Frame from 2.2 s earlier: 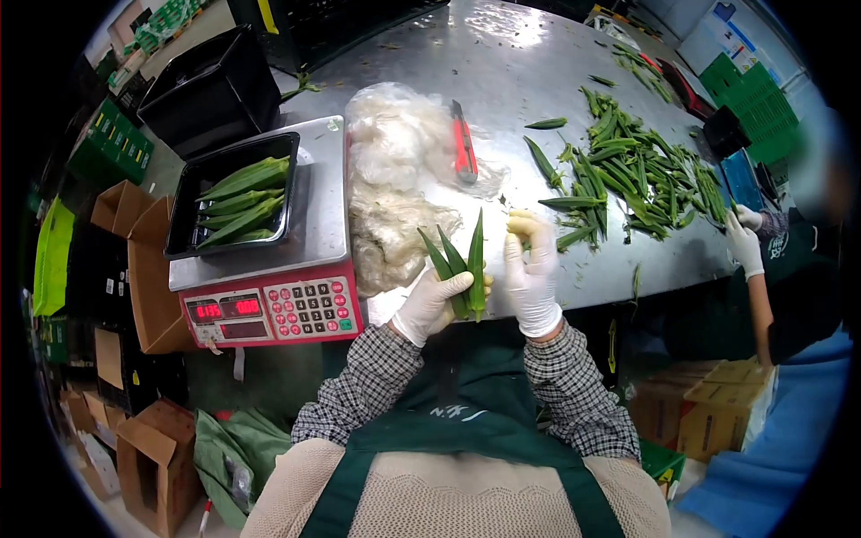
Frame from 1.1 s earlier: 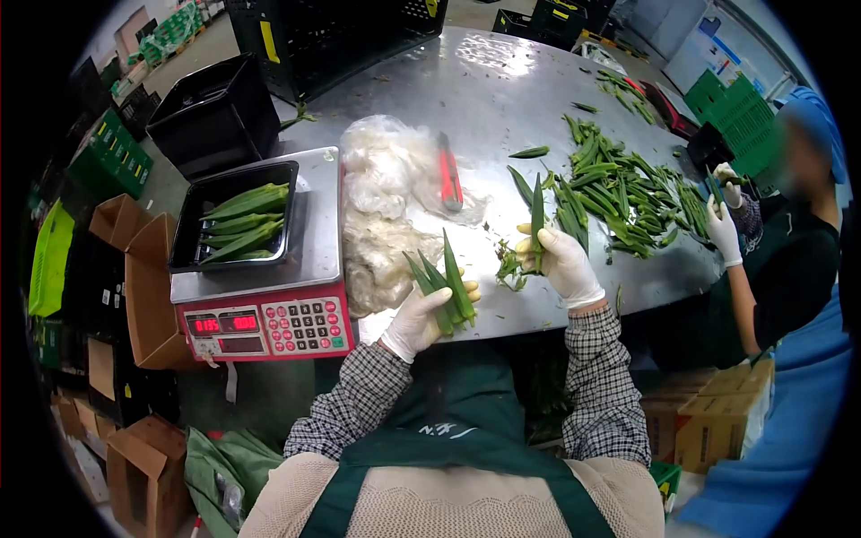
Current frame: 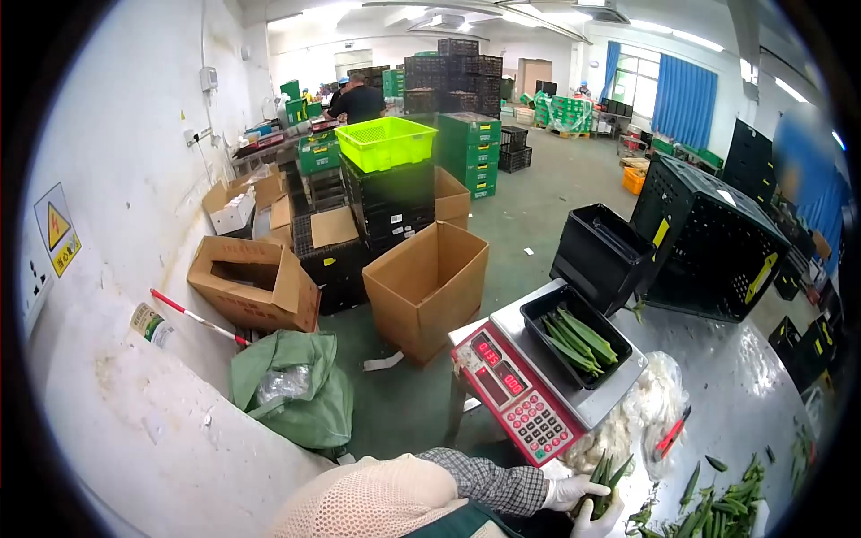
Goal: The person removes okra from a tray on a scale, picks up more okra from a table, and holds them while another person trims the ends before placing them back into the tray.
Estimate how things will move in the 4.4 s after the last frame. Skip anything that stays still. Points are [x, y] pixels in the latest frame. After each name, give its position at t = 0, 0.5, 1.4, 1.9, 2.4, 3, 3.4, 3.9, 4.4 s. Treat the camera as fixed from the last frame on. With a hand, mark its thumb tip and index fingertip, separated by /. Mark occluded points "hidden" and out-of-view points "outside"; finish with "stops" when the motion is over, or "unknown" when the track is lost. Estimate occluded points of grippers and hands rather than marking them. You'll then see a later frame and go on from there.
bunch of okra pods: [600, 487] [601, 486] [610, 485] [632, 448] [572, 335] [579, 338] stops
green okra pod: hidden hidden hidden hidden hidden [625, 321] [620, 332] [520, 425] [464, 372]
left hand: [609, 489]/[614, 492] [607, 489]/[613, 491] [613, 498]/[622, 486] [599, 469]/[609, 441] [529, 476]/[549, 464] [523, 474]/[537, 470] [518, 473]/[531, 470] [520, 452]/[533, 439] [480, 384]/[491, 378]
right hand: [589, 499]/[611, 492] [591, 500]/[610, 492] [587, 503]/[608, 491] [646, 460]/[620, 453] [584, 359]/[594, 338] [613, 330]/[618, 321] [612, 341]/[618, 330] [512, 423]/[520, 408] [595, 374]/[595, 393]

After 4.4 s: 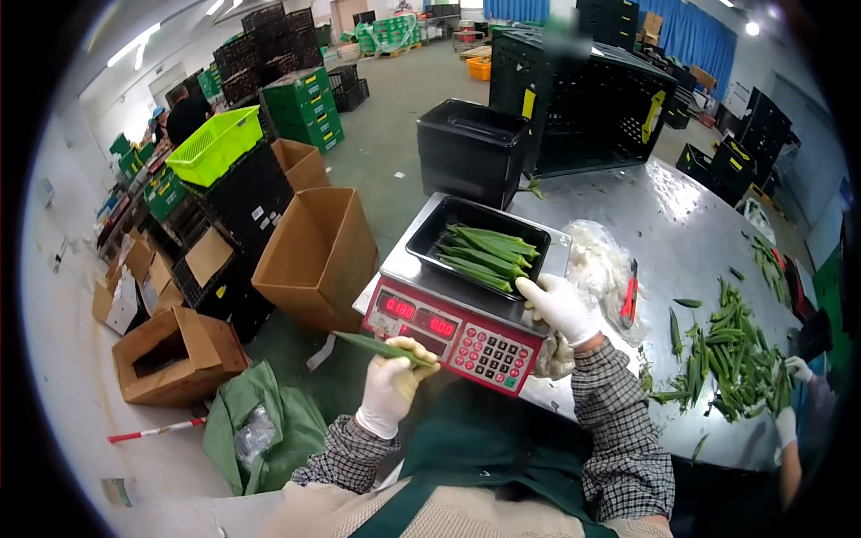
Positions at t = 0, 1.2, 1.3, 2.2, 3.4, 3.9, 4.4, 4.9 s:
black plastic tray of okra: [479, 249] [742, 459] [745, 448] [746, 439] stops
bunch of okra pods: [490, 253] [744, 464] [746, 453] hidden hidden hidden hidden hidden
green okra pod: [383, 348] [509, 128] [503, 110] [387, 196] [503, 233] stops
green okra pod: [674, 331] [674, 331] [674, 331] [674, 331] [674, 331] [674, 331] [661, 349] hidden
left hand: [405, 358]/[412, 344] [507, 138]/[500, 131] [511, 124]/[498, 116] [427, 202]/[428, 192] [579, 429]/[584, 428] [603, 386]/[614, 390] [604, 397]/[614, 396] [613, 383]/[617, 386]
right hand: [523, 281]/[532, 298] [727, 486]/[722, 487] [728, 478]/[724, 480] [654, 424]/[666, 410] [713, 368]/[712, 370] [652, 385]/[659, 373] [665, 368]/[658, 366] [639, 404]/[639, 400]

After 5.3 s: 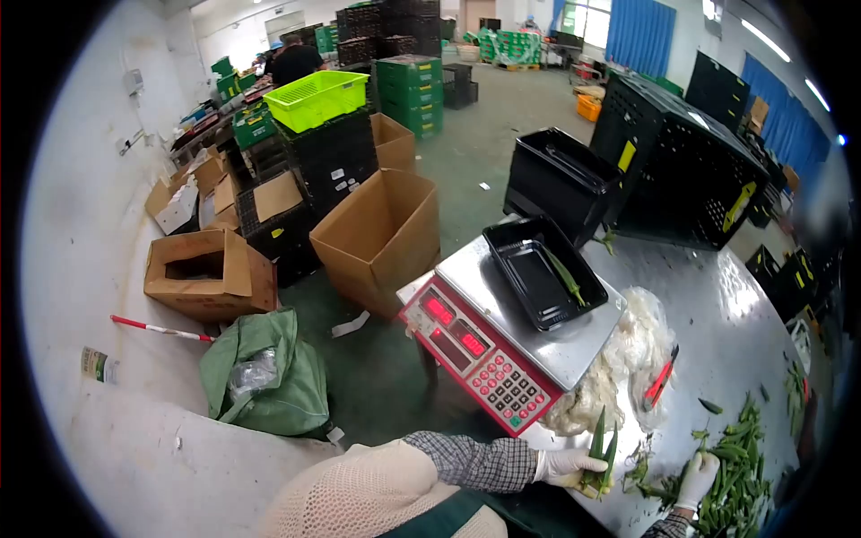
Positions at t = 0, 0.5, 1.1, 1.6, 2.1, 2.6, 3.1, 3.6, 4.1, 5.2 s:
long okra pod: hidden hidden [714, 430] [687, 447] [658, 456] [616, 474] [626, 454] hidden hidden hidden
green okra pod: hidden hidden hidden hidden hidden hidden hidden hidden [712, 461] [667, 471]
left hand: [606, 467]/[613, 472] [604, 471]/[611, 473] [604, 473]/[609, 476] [603, 474]/[615, 472] [601, 472]/[614, 468] [603, 439]/[612, 469] [604, 474]/[615, 469] stops
right hand: [699, 458]/[702, 456] [695, 463]/[700, 464] [700, 452]/[714, 437] [684, 471]/[689, 465] [656, 480]/[663, 468] [643, 480]/[645, 469] [627, 469]/[637, 464] [667, 488]/[674, 483] [712, 460]/[718, 454] [687, 479]/[684, 478]

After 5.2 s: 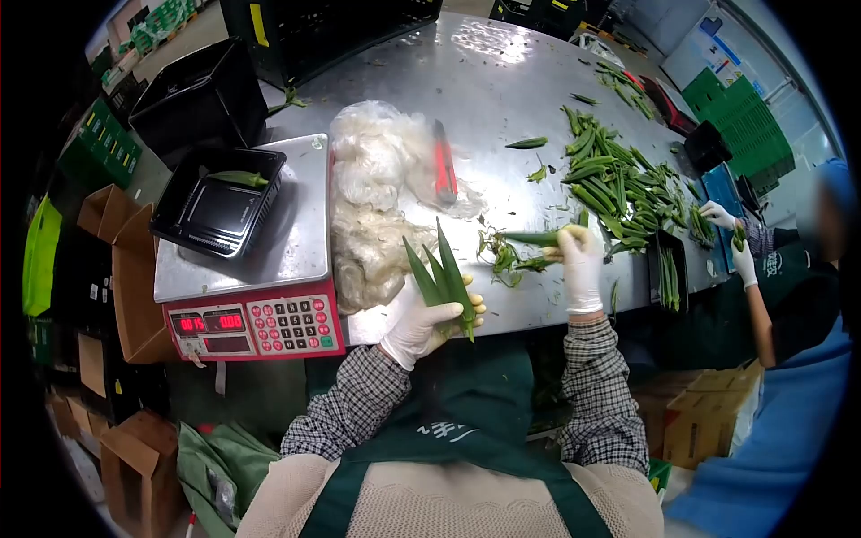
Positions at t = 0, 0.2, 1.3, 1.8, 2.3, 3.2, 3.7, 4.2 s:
green okra pod: [533, 238] [505, 243] hidden hidden hidden hidden hidden hidden
curved okra pod: hidden hidden hidden [589, 179] [573, 195] hidden hidden hidden
green okra pod: hidden hidden hidden hidden hidden hidden [542, 192] [494, 220]
right hand: [564, 229]/[560, 229] [532, 263]/[535, 260] [603, 208]/[601, 207] [593, 188]/[594, 178] [599, 190]/[583, 174] [539, 199]/[537, 197] [544, 197]/[536, 186] [525, 241]/[530, 222]

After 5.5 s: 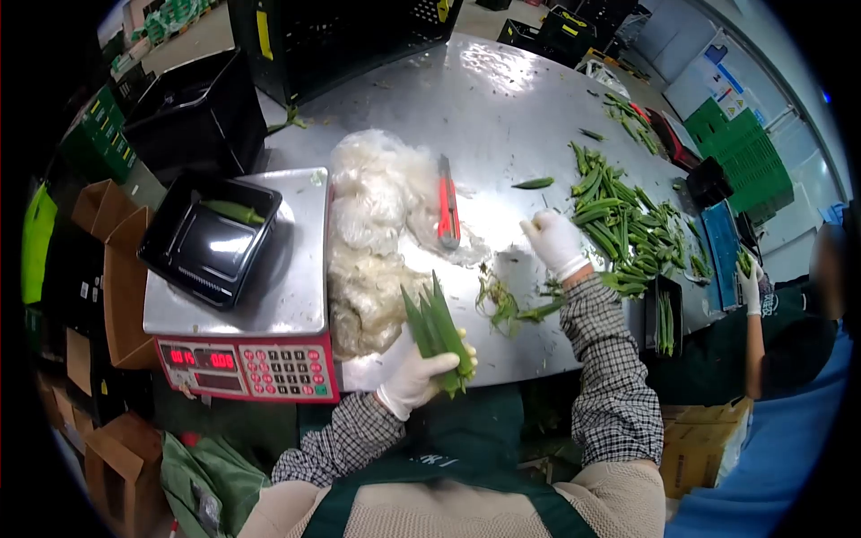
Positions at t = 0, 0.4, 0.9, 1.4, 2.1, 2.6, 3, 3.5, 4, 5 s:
short okra pod: [534, 183] [529, 175] [541, 213] [460, 322] hidden hidden hidden hidden hidden hidden
green okra pod: hidden hidden hidden [599, 298] [604, 275] [601, 273] hidden hidden hidden hidden
green okra pod: hidden hidden hidden hidden hidden hidden hidden [551, 228] [551, 222] [494, 221]
right hand: [527, 225]/[534, 227] [540, 180]/[534, 173] [543, 219]/[528, 213] [470, 357]/[472, 331] [602, 267]/[597, 256] [600, 267]/[598, 249] [551, 242]/[555, 223] [563, 224]/[547, 207] [559, 229]/[548, 211] [527, 217]/[526, 215]

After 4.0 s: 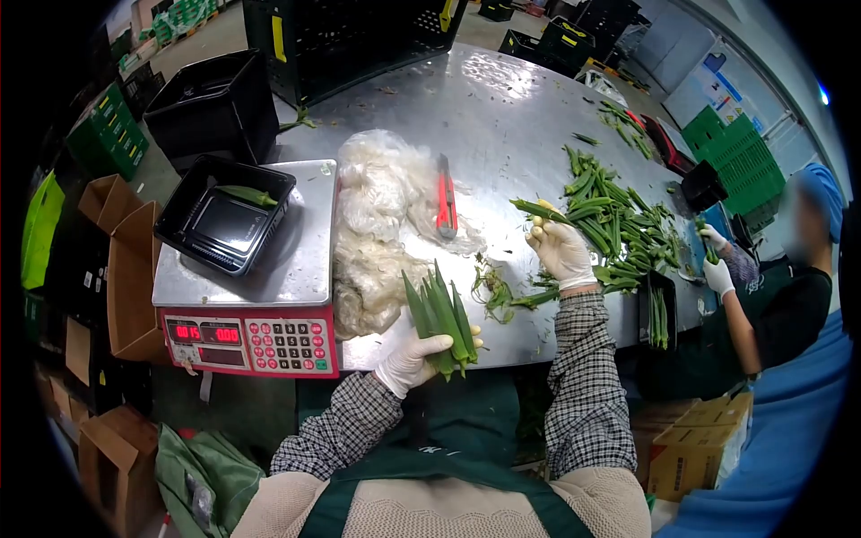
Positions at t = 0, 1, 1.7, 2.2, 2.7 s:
green okra pod: [541, 211] [489, 215] [510, 170] [510, 163] [527, 190]
right hand: [548, 217]/[539, 202] [520, 210]/[520, 209] [520, 183]/[517, 174] [509, 170]/[508, 164] [514, 194]/[513, 196]

